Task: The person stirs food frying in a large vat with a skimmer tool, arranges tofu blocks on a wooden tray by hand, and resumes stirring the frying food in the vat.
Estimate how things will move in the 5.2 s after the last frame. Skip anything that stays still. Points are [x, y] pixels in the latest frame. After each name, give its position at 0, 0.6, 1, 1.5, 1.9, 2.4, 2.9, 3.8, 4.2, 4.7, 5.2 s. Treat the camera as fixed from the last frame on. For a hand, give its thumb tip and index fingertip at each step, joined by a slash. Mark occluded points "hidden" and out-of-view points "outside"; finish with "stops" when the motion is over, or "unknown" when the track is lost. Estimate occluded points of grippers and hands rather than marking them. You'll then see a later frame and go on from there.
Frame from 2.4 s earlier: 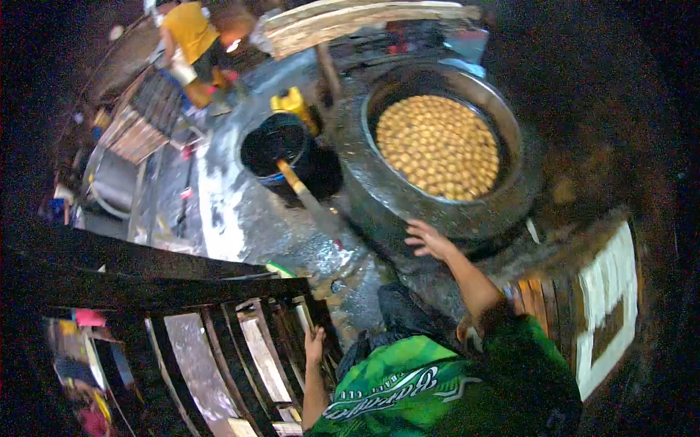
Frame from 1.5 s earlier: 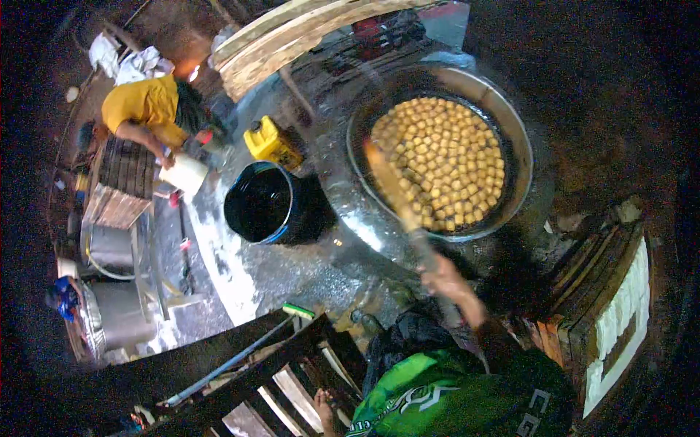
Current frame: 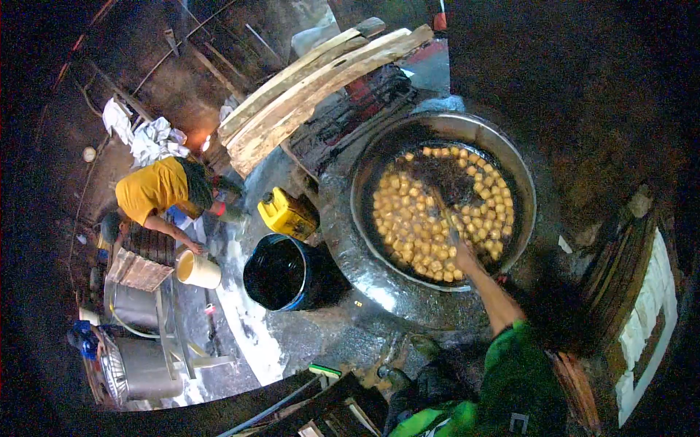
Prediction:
long-handled wire skimmer: [444, 211] [481, 155] [474, 214] [505, 183] [488, 238] [525, 207] [481, 253] [497, 249] [443, 245] [456, 218] [483, 237]
left hand: outside/[362, 436] [351, 432]/[360, 433] [351, 432]/[359, 434] outside outside/[350, 436] [342, 434]/[345, 428] outside/[364, 436] outside outside outside [361, 434]/[366, 433]
right hand: [458, 255]/[458, 233] [499, 213]/[502, 193] [500, 261]/[497, 242] [513, 231]/[518, 215] [513, 285]/[515, 270] [536, 251]/[538, 241] [506, 302]/[512, 286] [513, 293]/[520, 290] [448, 276]/[455, 278] [476, 270]/[479, 256] [527, 292]/[527, 273]

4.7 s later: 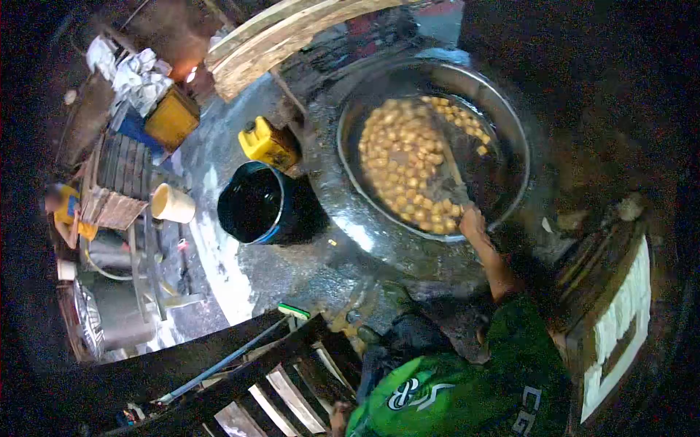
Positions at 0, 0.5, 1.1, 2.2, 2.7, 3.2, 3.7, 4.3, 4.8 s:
long-handled wire skimmer: [452, 164] [475, 187] [453, 140] [492, 194] [430, 108] [483, 190] [436, 223] [416, 213] [439, 207]
left hand: [334, 403]/[339, 402] [331, 383]/[335, 382] [329, 400]/[330, 397] [330, 382]/[334, 382] [323, 397]/[326, 397] [327, 371]/[330, 373] [320, 378]/[322, 377] [318, 376]/[320, 374] [322, 385]/[325, 383]
right hand: [463, 222]/[467, 208] [510, 256]/[513, 237] [474, 181]/[473, 168] [534, 264]/[531, 244] [442, 145]/[448, 135] [538, 265]/[533, 235] [448, 274]/[440, 275] [418, 266]/[418, 264] [438, 252]/[435, 257]

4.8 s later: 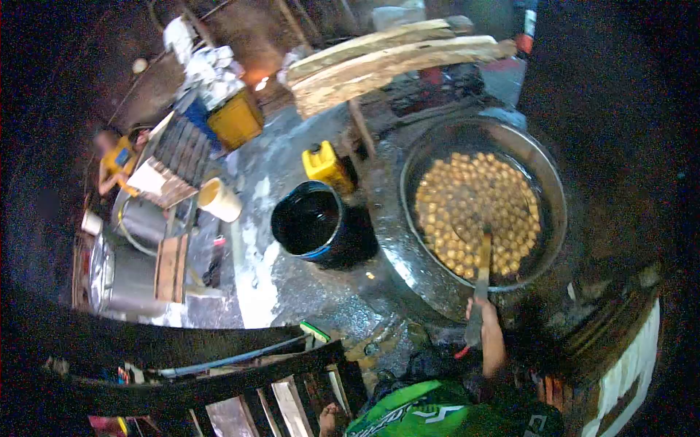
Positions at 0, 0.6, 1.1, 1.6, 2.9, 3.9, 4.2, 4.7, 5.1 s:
long-handled wire skimmer: [485, 255] [464, 263] [495, 255] [473, 233] [512, 243] [486, 265] [483, 258] [479, 245] [502, 245]
left hand: [332, 403]/[335, 401] [335, 389]/[339, 388] [337, 390]/[340, 389] [353, 385]/[354, 383] [348, 387]/[350, 382] [347, 382]/[348, 380] [345, 384]/[345, 379] [344, 384]/[345, 381] [347, 400]/[347, 398]
right hand: [476, 295]/[473, 299] [459, 309]/[458, 308] [483, 295]/[481, 294] [461, 273]/[462, 272] [508, 263]/[500, 266] [485, 306]/[483, 307] [479, 301]/[475, 299] [475, 274]/[470, 276] [498, 265]/[490, 269]

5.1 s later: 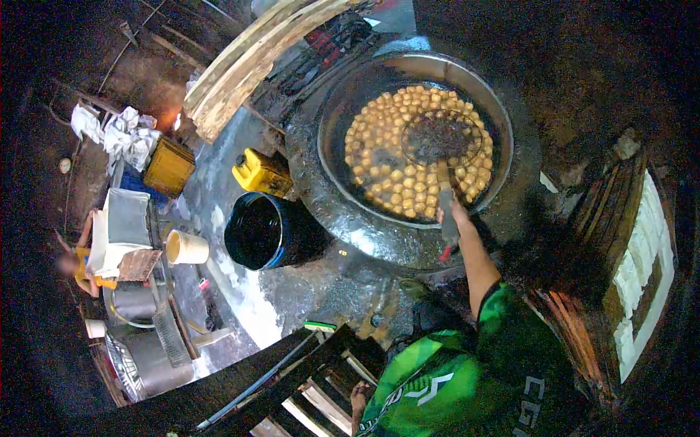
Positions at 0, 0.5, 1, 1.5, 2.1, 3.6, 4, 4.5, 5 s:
long-handled wire skimmer: [443, 175] [435, 148] [412, 177] [428, 180] [444, 188] [402, 161] [407, 201] [434, 175] [436, 172]
left hand: [361, 385]/[361, 382] [352, 377]/[352, 373] [360, 381]/[361, 376] [342, 375]/[343, 370] [349, 380]/[348, 377] [365, 388]/[367, 385] [370, 385]/[371, 384] [353, 373]/[354, 369] [360, 384]/[361, 380]
right hand: [448, 197]/[441, 205] [442, 174]/[436, 179] [419, 212]/[414, 216] [442, 224]/[430, 231] [460, 232]/[445, 239] [403, 181]/[403, 186] [423, 245]/[421, 244] [440, 217]/[432, 223] [438, 209]/[436, 209]

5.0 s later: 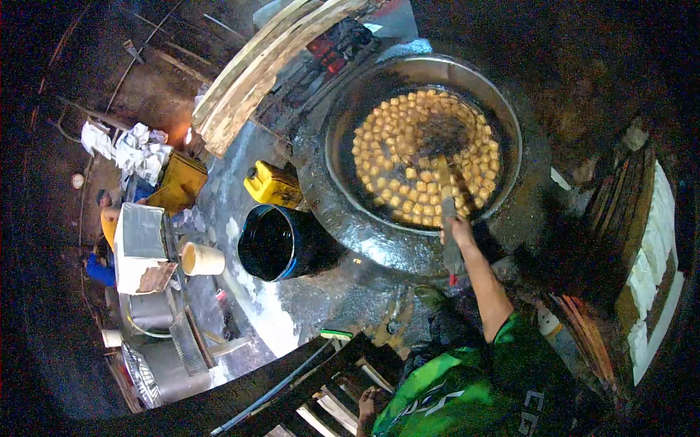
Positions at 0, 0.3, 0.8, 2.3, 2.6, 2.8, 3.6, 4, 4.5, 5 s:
long-handled wire skimmer: [444, 178] [428, 186] [461, 190] [478, 276] [480, 312] [475, 331] [488, 314] [488, 295] [424, 282] [236, 322]
left hand: [372, 392]/[373, 389] [364, 380]/[365, 377] [363, 379]/[363, 373] [384, 403]/[389, 403] [382, 406]/[388, 407] [383, 416]/[388, 416] [383, 414]/[388, 416] [391, 411]/[395, 411] [383, 419]/[385, 416] [380, 412]/[383, 409]
right hand: [447, 216]/[445, 215] [433, 221]/[432, 222] [464, 237]/[455, 241] [530, 321]/[530, 300] [525, 348]/[531, 323] [525, 352]/[530, 325] [545, 358]/[552, 343] [551, 344]/[556, 325] [521, 322]/[518, 294] [317, 307]/[319, 304]

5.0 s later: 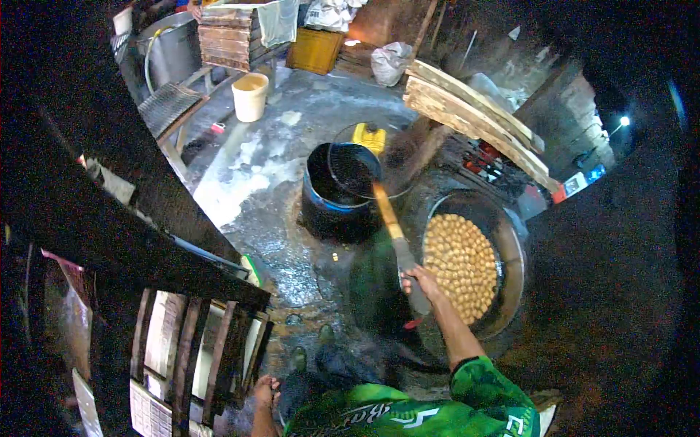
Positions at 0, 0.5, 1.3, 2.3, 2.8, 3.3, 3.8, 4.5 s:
long-handled wire skimmer: [386, 210] [381, 216] [398, 314] hidden hidden hidden hidden hidden
left hand: [270, 377]/[270, 376] [274, 380]/[277, 384] [386, 391]/[383, 387] outside outside outside stops
right hand: [408, 271]/[404, 271] [391, 271]/[384, 270] outside outside outside outside outside outside

